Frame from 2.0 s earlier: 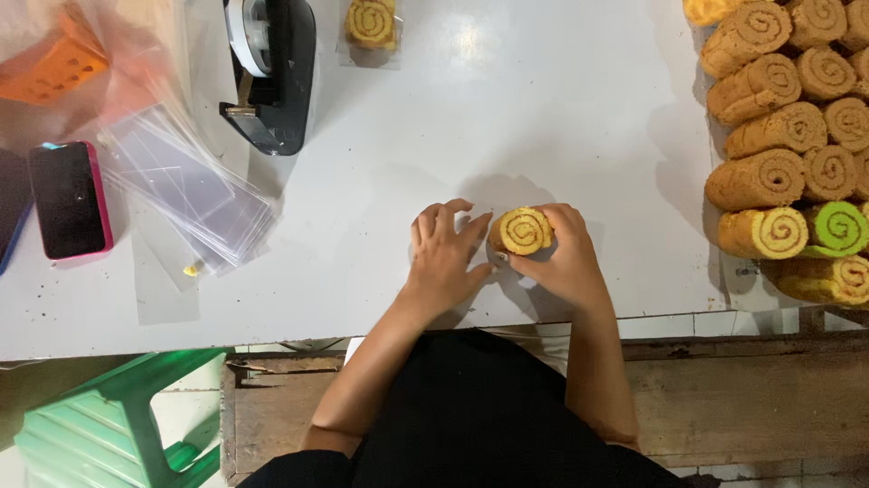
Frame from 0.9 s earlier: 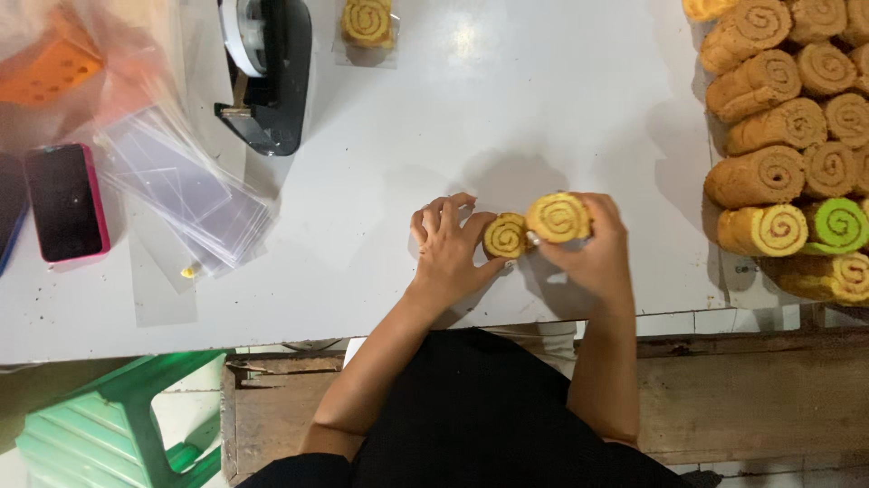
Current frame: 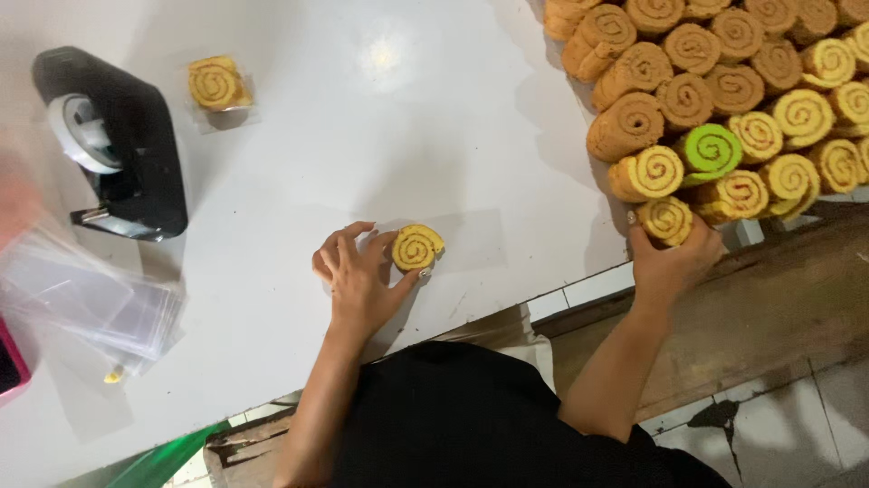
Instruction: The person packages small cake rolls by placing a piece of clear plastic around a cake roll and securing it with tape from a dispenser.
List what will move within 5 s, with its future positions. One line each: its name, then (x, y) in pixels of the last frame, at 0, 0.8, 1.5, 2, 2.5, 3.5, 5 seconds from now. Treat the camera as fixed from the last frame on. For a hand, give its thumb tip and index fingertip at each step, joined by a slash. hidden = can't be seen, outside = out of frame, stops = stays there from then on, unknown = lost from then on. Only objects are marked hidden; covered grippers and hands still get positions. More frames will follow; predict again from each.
yellow cake roll piece: (665, 220) (668, 222) (646, 229) stops
clear plastic sheet: (428, 247) (428, 247) (428, 247) (417, 240) stops
left hand: (420, 273)/(395, 240) (398, 283)/(360, 236) (390, 269)/(356, 254) (374, 262)/(358, 251) (378, 248)/(369, 237) (425, 276)/(400, 241) (425, 277)/(417, 256)
right hand: (638, 224)/(688, 217) (647, 224)/(697, 222) (474, 241)/(505, 215) (472, 238)/(490, 234) (478, 232)/(491, 207) (472, 232)/(493, 202) (438, 259)/(435, 228)

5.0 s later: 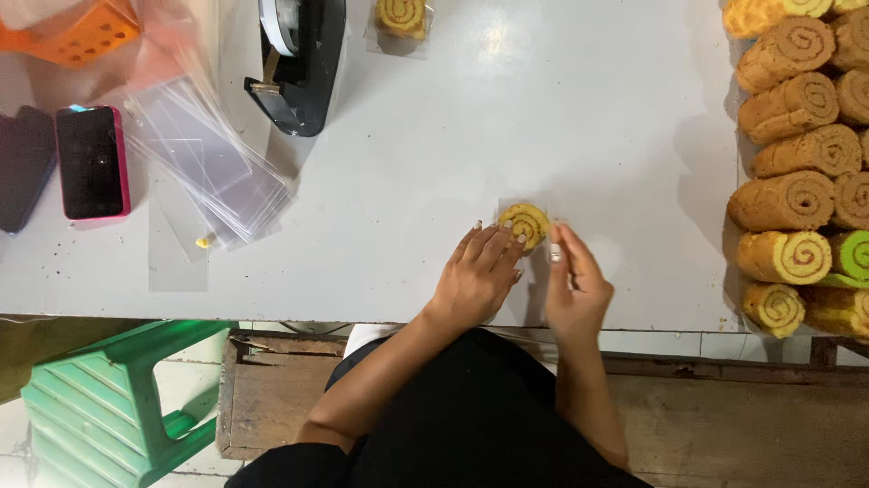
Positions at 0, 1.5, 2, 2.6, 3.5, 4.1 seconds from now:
yellow cake roll slice: (524, 225) (526, 226) (524, 225) (530, 235) (506, 227) (509, 239)
left hand: (517, 268)/(520, 245) (492, 259)/(503, 234) (497, 259)/(507, 233) (498, 249)/(507, 219) (507, 243)/(494, 231) (505, 247)/(497, 234)
right hand: (550, 256)/(560, 225) (513, 271)/(508, 263) (520, 240)/(553, 222) (528, 251)/(547, 205) (516, 244)/(530, 229) (522, 254)/(530, 230)

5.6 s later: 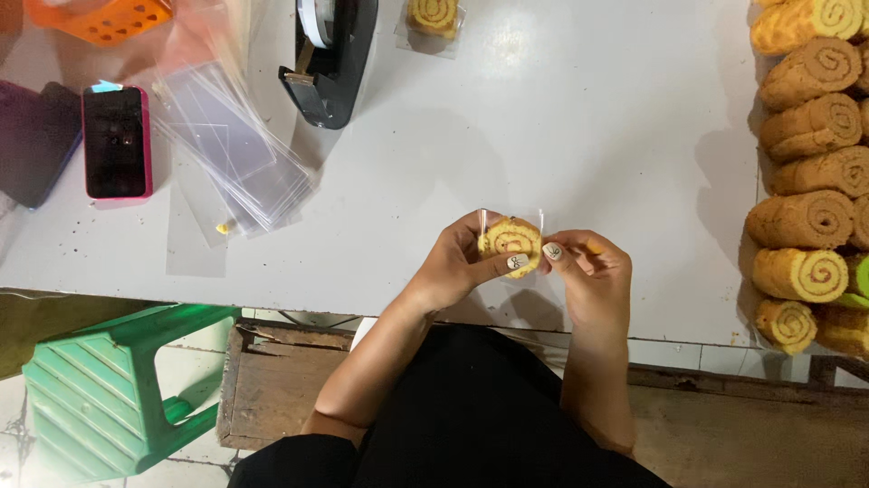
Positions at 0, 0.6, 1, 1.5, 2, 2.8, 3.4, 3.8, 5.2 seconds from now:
yellow cake roll slice: (509, 247) (502, 239) (506, 243) (500, 224) (419, 207) (281, 206) (295, 201) (306, 199) (252, 187)
clear plastic sheet: (512, 244) (505, 236) (507, 243) (500, 223) (420, 206) (282, 205) (295, 201) (306, 201) (253, 186)
left hand: (524, 262)/(520, 233) (511, 252)/(500, 224) (514, 271)/(505, 213) (487, 248)/(484, 210) (399, 223)/(400, 202) (270, 223)/(265, 192) (280, 219)/(282, 188) (291, 217)/(291, 189) (234, 209)/(234, 186)
right hand: (544, 246)/(549, 242) (514, 265)/(528, 242) (523, 258)/(531, 245) (513, 237)/(503, 247) (433, 291)/(436, 238) (283, 207)/(294, 187) (296, 200)/(306, 178) (303, 198)/(314, 175) (327, 49)/(339, 60)

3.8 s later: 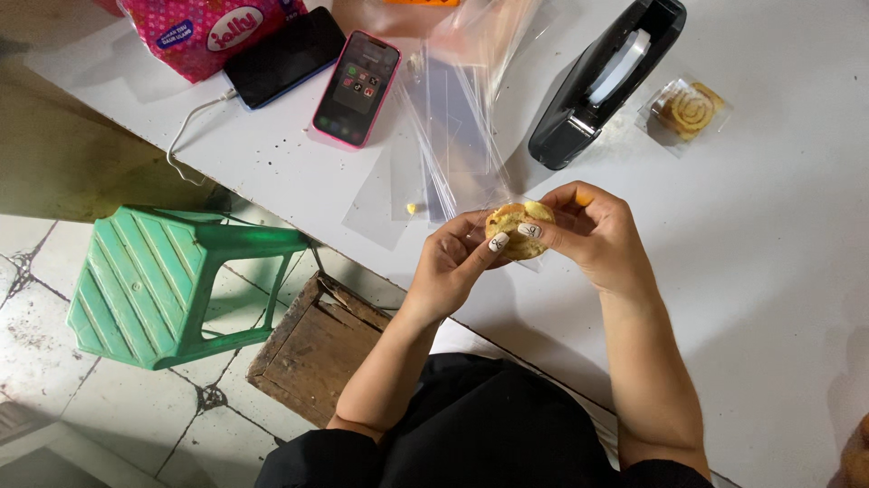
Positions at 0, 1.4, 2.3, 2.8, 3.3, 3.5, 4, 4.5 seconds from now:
yellow cake roll slice: (519, 230) (469, 194) (483, 189) (511, 197) (522, 202) (526, 207) (568, 243) (605, 267)
clear plastic sheet: (519, 232) (471, 194) (484, 190) (513, 199) (523, 204) (528, 209) (568, 241) (605, 267)
piece of clear tape: hidden hidden hidden hidden (571, 150) (562, 163) (649, 258) (604, 287)
left hand: (498, 239)/(502, 212) (448, 207)/(449, 184) (462, 202)/(464, 181) (491, 207)/(493, 187) (498, 209)/(502, 195) (505, 212)/(509, 196) (548, 241)/(551, 231) (596, 267)/(602, 257)
right hand: (525, 231)/(538, 213) (593, 110)/(592, 121) (557, 150)/(545, 173) (551, 152)/(548, 170) (556, 151)/(563, 164) (548, 162)/(558, 167) (663, 268)/(672, 281) (613, 301)/(629, 321)

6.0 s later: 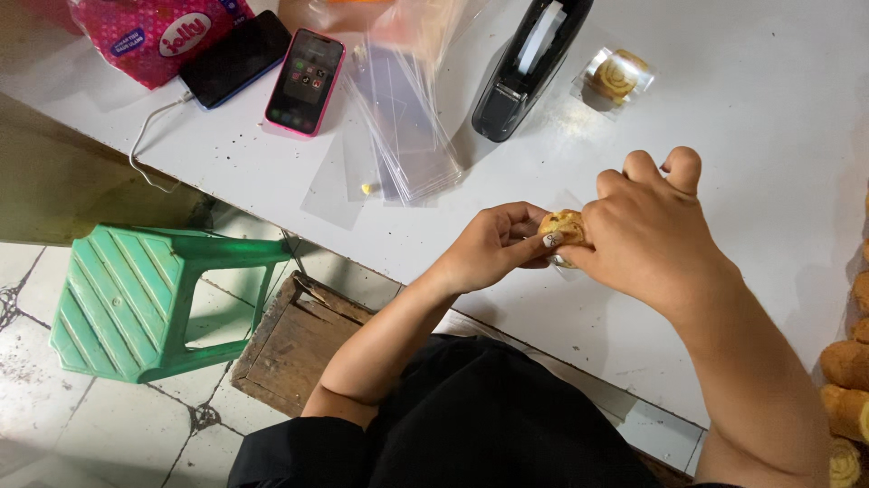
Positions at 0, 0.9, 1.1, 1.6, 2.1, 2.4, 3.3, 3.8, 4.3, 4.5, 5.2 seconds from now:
yellow cake roll slice: (563, 232) (569, 227) (564, 242) (559, 232) (675, 108) (627, 70) (619, 73) (632, 56) stops
clear plastic sheet: (563, 235) (569, 227) (562, 241) (559, 229) (679, 105) (620, 70) (615, 73) (631, 56) stops
clear plastic sheet: (345, 180) (345, 180) (345, 180) (345, 180) (345, 180) (345, 180) (345, 180) (345, 180) (345, 180) (345, 180) (341, 224)
left hand: (552, 236)/(561, 231) (532, 230)/(532, 204) (539, 243)/(552, 219) (542, 233)/(540, 217) (527, 200)/(533, 192) (516, 198)/(517, 183) (522, 193)/(523, 182) (518, 192)/(521, 179) (431, 210)/(426, 192) (364, 213)/(350, 190) (334, 253)/(343, 242)
right hand: (562, 246)/(612, 244) (570, 237)/(574, 224) (567, 258)/(574, 243) (567, 251)/(578, 237) (683, 112)/(692, 111) (633, 71)/(628, 65) (595, 95)/(605, 59) (617, 84)/(643, 42) (531, 217)/(530, 202) (427, 219)/(425, 210) (376, 272)/(350, 226)

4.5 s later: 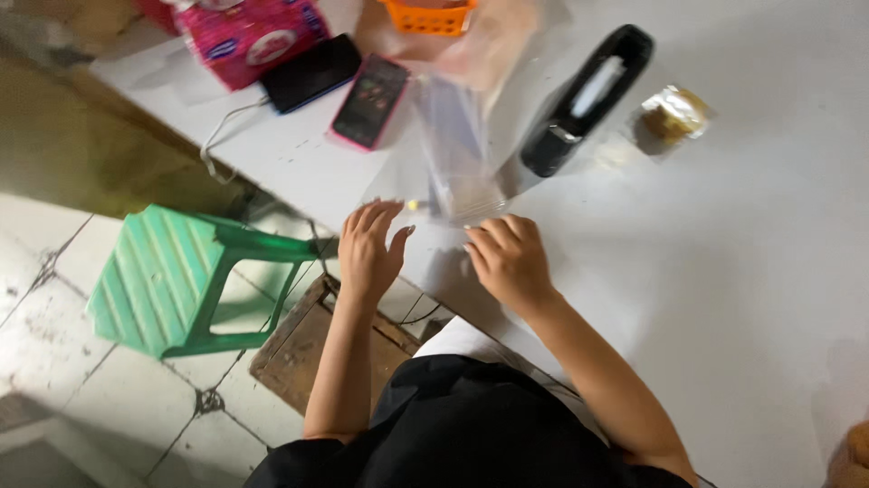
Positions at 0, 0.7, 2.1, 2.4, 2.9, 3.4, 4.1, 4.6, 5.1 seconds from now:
yellow cake roll piece: outside outside outside outside outside outside outside outside (773, 459)
clear plastic sheet: (390, 194) (386, 237) (581, 290) (654, 349) (662, 351) (657, 357) stops
left hand: (409, 230)/(400, 207) (373, 264)/(384, 254) (571, 266)/(576, 269) (626, 318)/(625, 321) (618, 328)/(603, 325) (626, 323)/(602, 318) (622, 321)/(606, 317) (618, 316)/(606, 313) (607, 319)/(594, 311)
right hand: (469, 244)/(468, 235) (411, 288)/(395, 241) (589, 324)/(600, 294) (709, 389)/(718, 380) (746, 388)/(779, 391) outside outside outside (740, 460)/(798, 473)

